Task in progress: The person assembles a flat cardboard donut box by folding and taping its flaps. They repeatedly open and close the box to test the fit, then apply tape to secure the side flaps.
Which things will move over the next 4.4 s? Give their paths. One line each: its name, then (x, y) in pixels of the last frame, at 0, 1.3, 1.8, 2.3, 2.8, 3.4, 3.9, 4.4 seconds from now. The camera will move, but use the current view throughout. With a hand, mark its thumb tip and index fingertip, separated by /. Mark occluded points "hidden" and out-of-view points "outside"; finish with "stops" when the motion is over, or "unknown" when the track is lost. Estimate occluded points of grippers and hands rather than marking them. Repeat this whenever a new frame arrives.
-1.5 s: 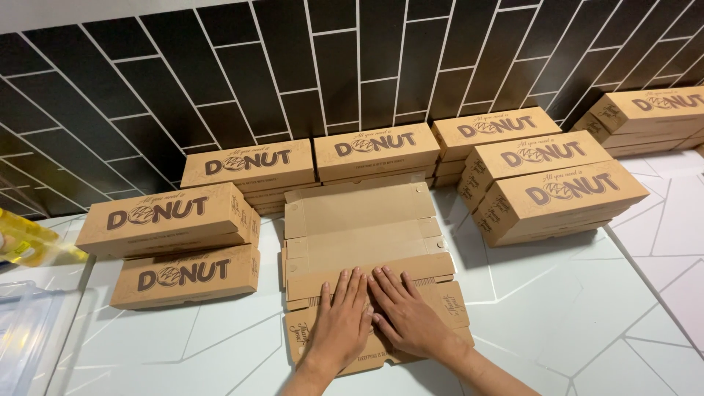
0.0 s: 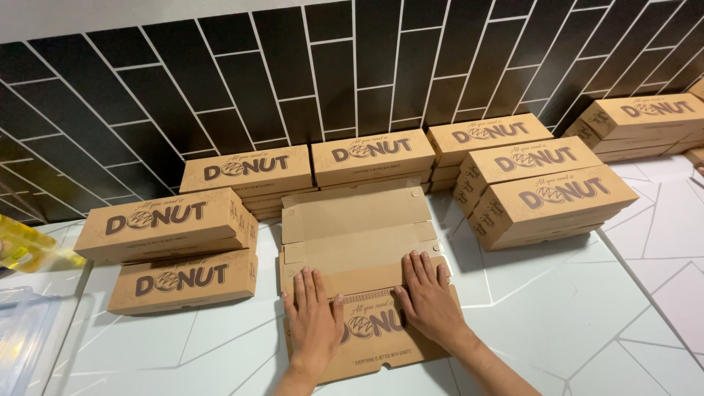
left hand: (339, 297)/(315, 271) (359, 307)/(339, 276) (361, 305)/(343, 277) (349, 302)/(323, 273) (364, 309)/(351, 279) (362, 307)/(343, 275) (363, 307)/(349, 277) (366, 314)/(345, 279)
right hand: (397, 289)/(405, 257) (373, 318)/(375, 276) (376, 311)/(372, 276) (372, 315)/(375, 274) (374, 314)/(366, 282) (371, 318)/(371, 276) (379, 310)/(374, 277) (374, 316)/(377, 275)

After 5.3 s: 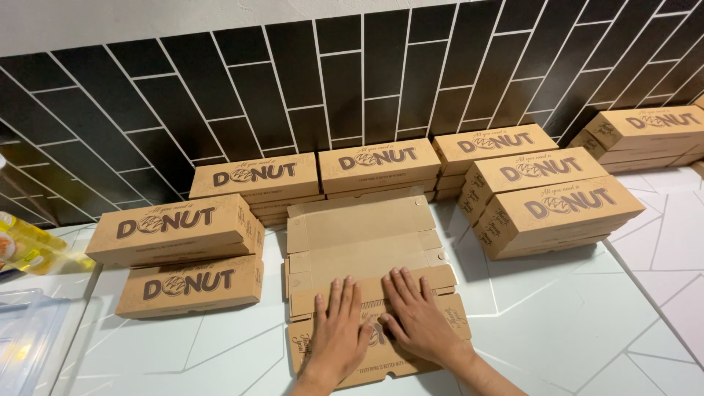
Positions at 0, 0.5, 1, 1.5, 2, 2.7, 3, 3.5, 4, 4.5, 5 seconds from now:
left hand: (374, 318)/(357, 283) (367, 309)/(354, 280) (373, 321)/(358, 286) (371, 318)/(363, 286) (362, 310)/(341, 278) (345, 306)/(329, 278) (351, 307)/(328, 279) (377, 322)/(369, 289) (361, 313)/(339, 282) (375, 322)/(367, 290) (356, 312)/(331, 281)
right hand: (383, 316)/(384, 277) (385, 312)/(382, 277) (373, 329)/(368, 289) (376, 324)/(368, 290) (378, 319)/(383, 277) (394, 303)/(402, 268) (393, 305)/(403, 268) (379, 324)/(372, 287) (390, 308)/(400, 269) (381, 321)/(377, 286) (388, 313)/(398, 274)

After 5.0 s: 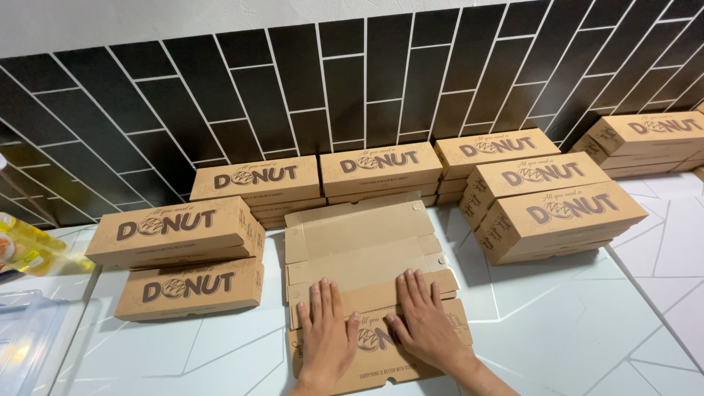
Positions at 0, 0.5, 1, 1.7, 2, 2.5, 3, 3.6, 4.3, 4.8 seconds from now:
flat brown cardboard donut box blank: (365, 256) (365, 256) (366, 256) (365, 274) (366, 278) (369, 288) (366, 310) stops
left hand: (356, 314)/(332, 283) (375, 323)/(367, 291) (349, 312)/(337, 285) (353, 344)/(333, 346) (346, 345)/(343, 322) (345, 360)/(345, 327) (377, 289)/(368, 260) (395, 263)/(389, 239) (395, 264)/(394, 232) (394, 260)/(397, 246)
right hand: (389, 316)/(399, 277) (381, 324)/(377, 290) (402, 304)/(408, 277) outside outside (437, 253)/(432, 239) (413, 243)/(420, 226) (414, 243)/(407, 220) (399, 254)/(395, 237) (400, 252)/(397, 236)

